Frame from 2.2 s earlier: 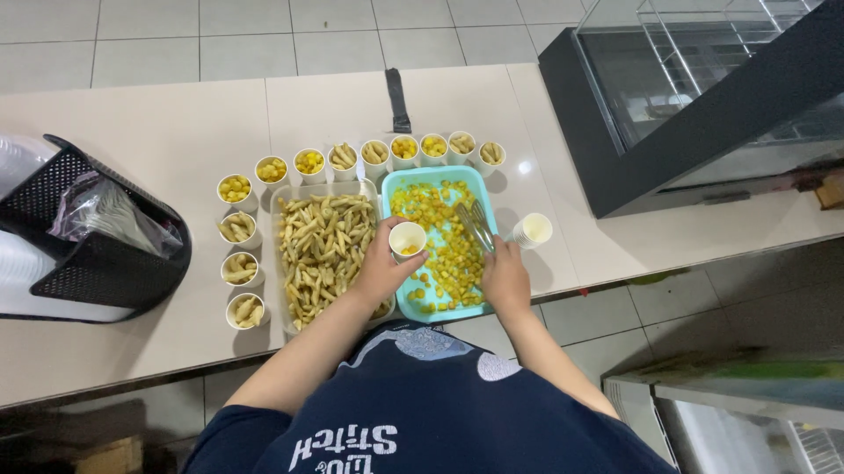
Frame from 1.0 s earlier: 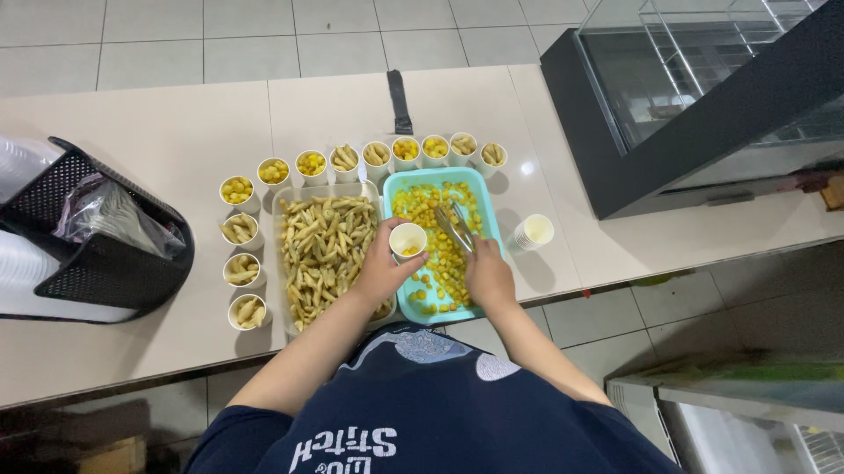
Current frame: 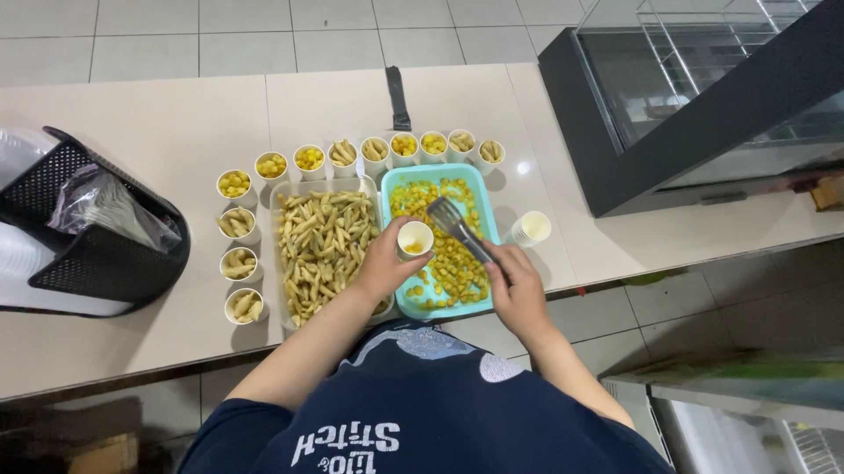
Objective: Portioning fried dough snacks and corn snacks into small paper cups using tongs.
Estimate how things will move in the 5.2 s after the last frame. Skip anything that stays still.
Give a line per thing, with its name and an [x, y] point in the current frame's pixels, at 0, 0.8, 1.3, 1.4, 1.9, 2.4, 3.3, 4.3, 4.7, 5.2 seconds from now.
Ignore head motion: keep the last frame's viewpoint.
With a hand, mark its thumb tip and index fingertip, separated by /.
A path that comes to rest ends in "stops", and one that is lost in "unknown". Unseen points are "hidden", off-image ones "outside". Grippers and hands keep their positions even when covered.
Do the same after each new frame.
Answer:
metal tongs: [463, 233] [469, 268] [491, 239] [484, 244] [450, 215] [459, 232] [469, 232] [439, 281] [481, 237] [455, 248]
right hand: [489, 265]/[484, 243] [492, 284]/[484, 268] [505, 264]/[506, 249] [495, 269]/[497, 252] [463, 239]/[469, 220] [477, 254]/[475, 238] [489, 260]/[487, 241] [458, 294]/[450, 278] [497, 261]/[494, 245] [475, 271]/[473, 254]

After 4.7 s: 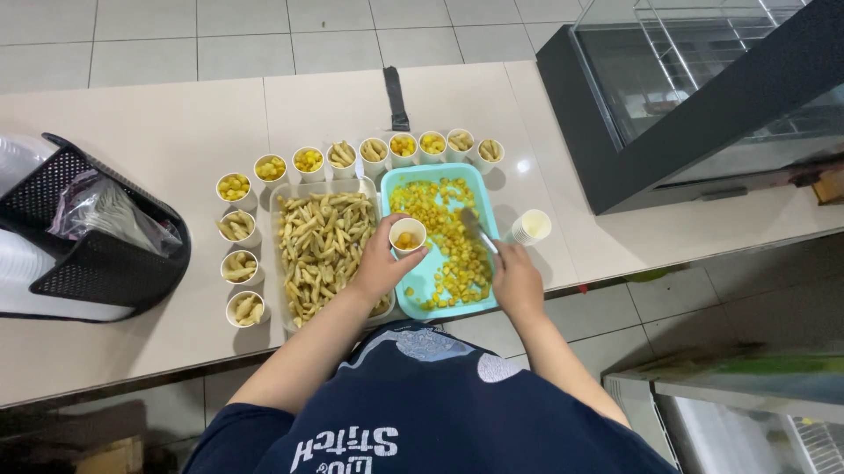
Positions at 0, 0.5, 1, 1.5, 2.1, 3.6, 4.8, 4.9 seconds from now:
metal tongs: [481, 234] [455, 246] [477, 234] [468, 248] [468, 252] [476, 242] stops
right hand: [497, 258]/[495, 242] [475, 268]/[473, 252] [493, 259]/[493, 243] [486, 270]/[484, 253] [487, 274]/[483, 258] [496, 265]/[493, 249] stops

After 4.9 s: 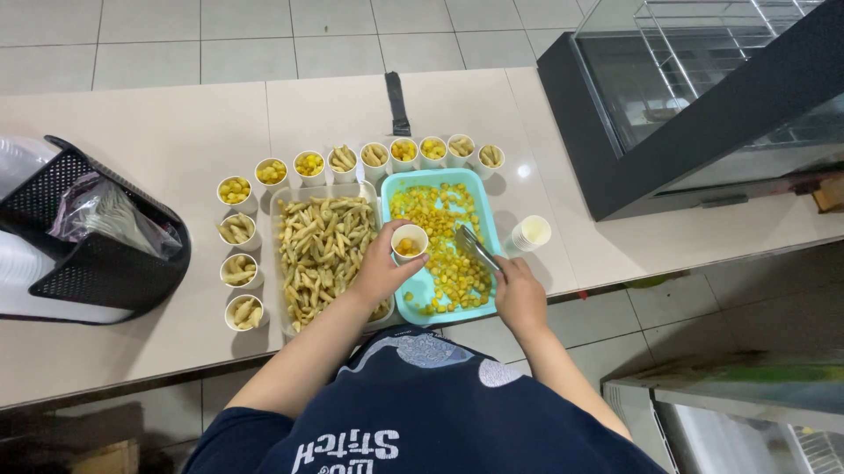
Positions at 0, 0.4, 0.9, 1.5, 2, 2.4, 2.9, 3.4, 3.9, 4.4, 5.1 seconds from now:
metal tongs: [480, 250] [478, 239] [459, 243] [453, 254] [467, 243] [456, 227] [453, 208] [464, 214] [440, 248] [444, 284] [451, 247]
right hand: [498, 273]/[496, 258] [506, 268]/[502, 248] [486, 273]/[482, 248] [470, 274]/[465, 256] [484, 268]/[482, 249] [472, 251]/[473, 237] [462, 233]/[466, 220] [484, 244]/[484, 227] [468, 278]/[463, 253] [468, 297]/[458, 283] [463, 271]/[464, 253]

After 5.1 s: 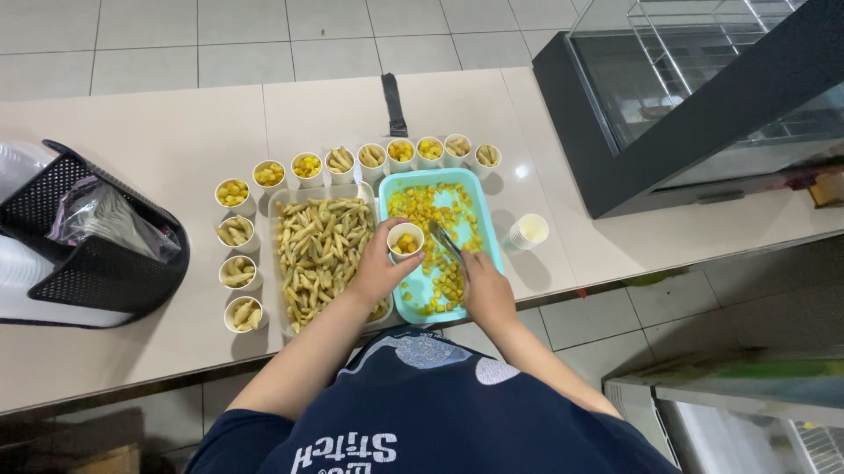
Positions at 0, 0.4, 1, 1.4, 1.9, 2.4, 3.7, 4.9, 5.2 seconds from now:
metal tongs: [450, 246] [438, 234] [449, 231] [457, 220] [447, 254] [459, 252] [473, 233] [472, 286] [467, 276]
right hand: [463, 271]/[463, 253] [452, 259]/[452, 241] [461, 256]/[464, 238] [465, 243]/[470, 230] [463, 275]/[463, 256] [476, 276]/[478, 258] [494, 261]/[493, 245] [499, 293]/[490, 282] [496, 285]/[485, 271]

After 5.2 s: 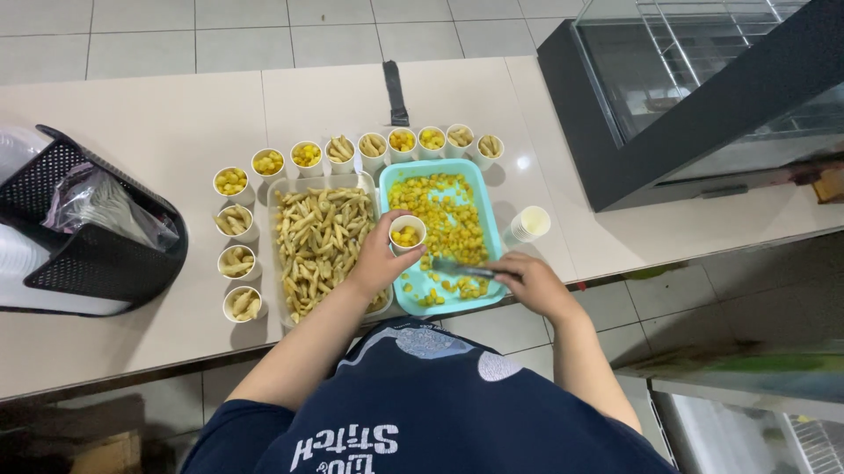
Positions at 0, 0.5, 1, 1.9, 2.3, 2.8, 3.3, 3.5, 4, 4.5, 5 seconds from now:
metal tongs: [467, 270] [458, 261] [475, 233] [472, 240] [467, 262] [479, 263] [472, 270] [475, 286] [454, 277] [478, 220] [467, 241]
right hand: [496, 279]/[485, 265] [482, 274]/[473, 260] [492, 253]/[490, 236] [481, 273]/[482, 255] [478, 285]/[478, 268] [492, 284]/[490, 270] [494, 285]/[489, 272] [506, 289]/[495, 280] [484, 279]/[477, 269] [497, 242]/[498, 228] [490, 261]/[490, 246]

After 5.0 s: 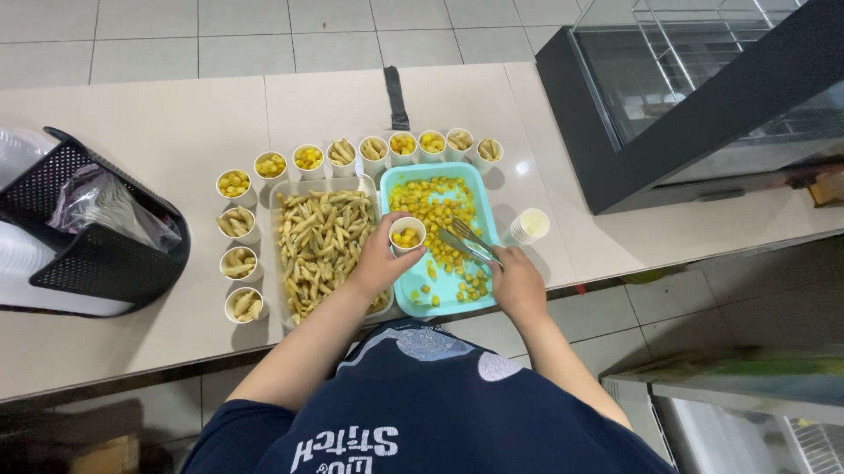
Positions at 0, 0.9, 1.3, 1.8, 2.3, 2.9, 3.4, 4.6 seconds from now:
metal tongs: [470, 244] [474, 227] [447, 235] [478, 239] [447, 262] [448, 227] [458, 233] [447, 223]
right hand: [492, 263]/[492, 249] [503, 252]/[501, 237] [480, 262]/[476, 243] [492, 263]/[494, 249] [466, 277]/[460, 262] [467, 250]/[470, 233] [480, 263]/[480, 242] [466, 243]/[467, 229]

